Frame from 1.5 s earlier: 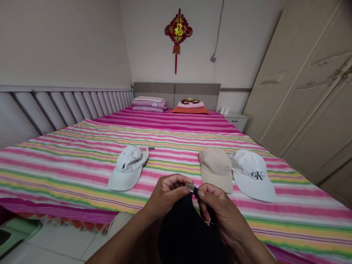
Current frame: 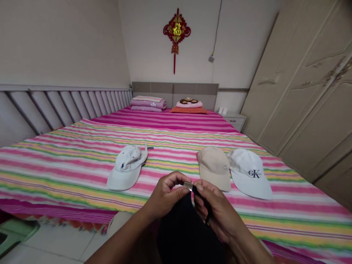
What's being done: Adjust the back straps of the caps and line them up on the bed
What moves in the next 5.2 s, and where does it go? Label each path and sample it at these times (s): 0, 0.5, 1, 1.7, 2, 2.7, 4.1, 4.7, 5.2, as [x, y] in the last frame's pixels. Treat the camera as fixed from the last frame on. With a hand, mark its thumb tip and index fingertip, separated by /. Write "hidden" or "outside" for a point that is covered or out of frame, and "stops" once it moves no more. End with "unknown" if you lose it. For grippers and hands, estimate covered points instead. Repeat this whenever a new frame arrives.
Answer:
navy baseball cap: [186, 233] [185, 234] [185, 235] [186, 236] [185, 235] [183, 237] stops
left hand: [189, 189]/[190, 183] [188, 191]/[189, 185] [188, 191]/[190, 185] [188, 189]/[188, 184] [187, 189]/[187, 183] [186, 192]/[187, 182] [183, 195]/[183, 185] [185, 189]/[187, 187] [185, 191]/[185, 188]
right hand: [196, 183]/[199, 195] [192, 189]/[198, 196] [193, 187]/[197, 195] [192, 186]/[198, 196] [192, 185]/[198, 196] [191, 185]/[194, 194] [189, 192]/[190, 193] [189, 195]/[197, 191] [188, 196]/[194, 203]

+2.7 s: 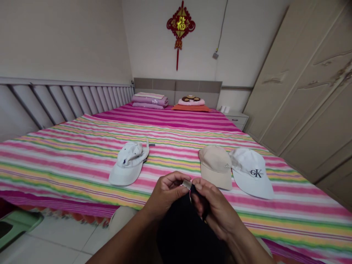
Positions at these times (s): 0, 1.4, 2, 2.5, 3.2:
left hand: [190, 189]/[190, 179] [186, 192]/[186, 182] [188, 187]/[190, 184] [188, 189]/[188, 185] [189, 193]/[188, 196]
right hand: [195, 182]/[197, 192] [192, 190]/[193, 190] [193, 192]/[200, 188] [191, 194]/[196, 201] [193, 192]/[200, 198]

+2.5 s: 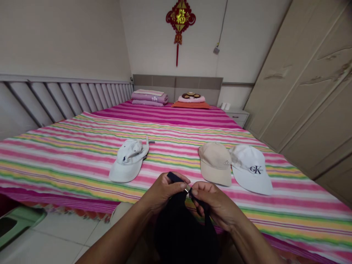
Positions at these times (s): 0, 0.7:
left hand: [187, 185]/[187, 182] [188, 189]/[188, 192]

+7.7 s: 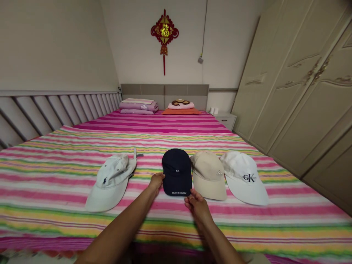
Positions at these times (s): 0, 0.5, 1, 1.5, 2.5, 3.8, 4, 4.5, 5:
navy baseball cap: [177, 172] [173, 173] [169, 177] [167, 189] stops
off-white cap with brass buckle: [112, 180] [112, 180] [112, 180] [112, 180] [107, 180] [158, 223] [165, 235] [185, 236] [189, 251]
left hand: [166, 172]/[167, 174] [177, 197]/[166, 177] [173, 195]/[168, 181] [151, 229]/[152, 215] [98, 207]/[94, 207] unknown
right hand: [188, 196]/[190, 190] [188, 202]/[187, 190] [188, 204]/[186, 192] [179, 220]/[176, 209] [178, 243]/[173, 239] [172, 211]/[166, 193] [176, 227]/[167, 214] [233, 230]/[216, 209] [232, 227]/[220, 226]

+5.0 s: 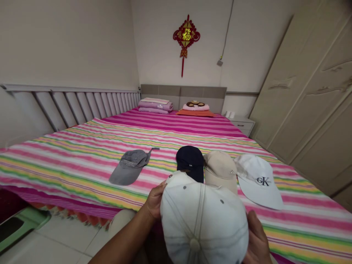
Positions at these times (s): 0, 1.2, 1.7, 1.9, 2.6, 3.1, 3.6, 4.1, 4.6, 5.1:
off-white cap with brass buckle: [202, 221] [185, 226] [186, 230] [185, 231] [189, 237] [188, 238] stops
left hand: [170, 187]/[176, 182] [173, 185]/[174, 184] [179, 188]/[181, 183] [180, 188]/[185, 182] [196, 206]/[196, 190] [189, 202]/[192, 189] [187, 198]/[191, 190] [187, 201]/[196, 190] [187, 201]/[194, 184] [190, 205]/[195, 189]
right hand: [242, 209]/[231, 208] [225, 224]/[215, 216] [228, 222]/[223, 219] [233, 210]/[227, 207] [196, 192]/[200, 195] [211, 187]/[211, 194] [205, 193]/[206, 202] [200, 197]/[203, 208] stops

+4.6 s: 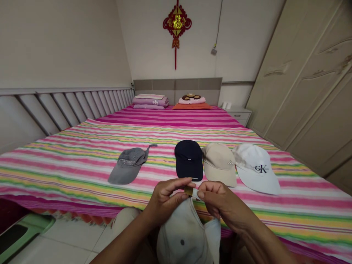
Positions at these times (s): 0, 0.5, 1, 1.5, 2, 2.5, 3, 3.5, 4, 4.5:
left hand: [186, 196]/[192, 179] [189, 199]/[193, 183] [192, 196]/[195, 188] [191, 199]/[194, 191] [192, 204]/[192, 192] [192, 206]/[192, 193] [192, 207]/[193, 195] [193, 207]/[193, 195] [179, 193]/[183, 195] [177, 184]/[178, 193]
right hand: [197, 190]/[204, 200] [197, 192]/[203, 200] [197, 191]/[202, 199] [198, 191]/[203, 200] [195, 195]/[199, 201] [195, 193]/[198, 203] [195, 194]/[197, 204] [194, 198]/[198, 205] [192, 189]/[192, 197] [197, 195]/[202, 208]

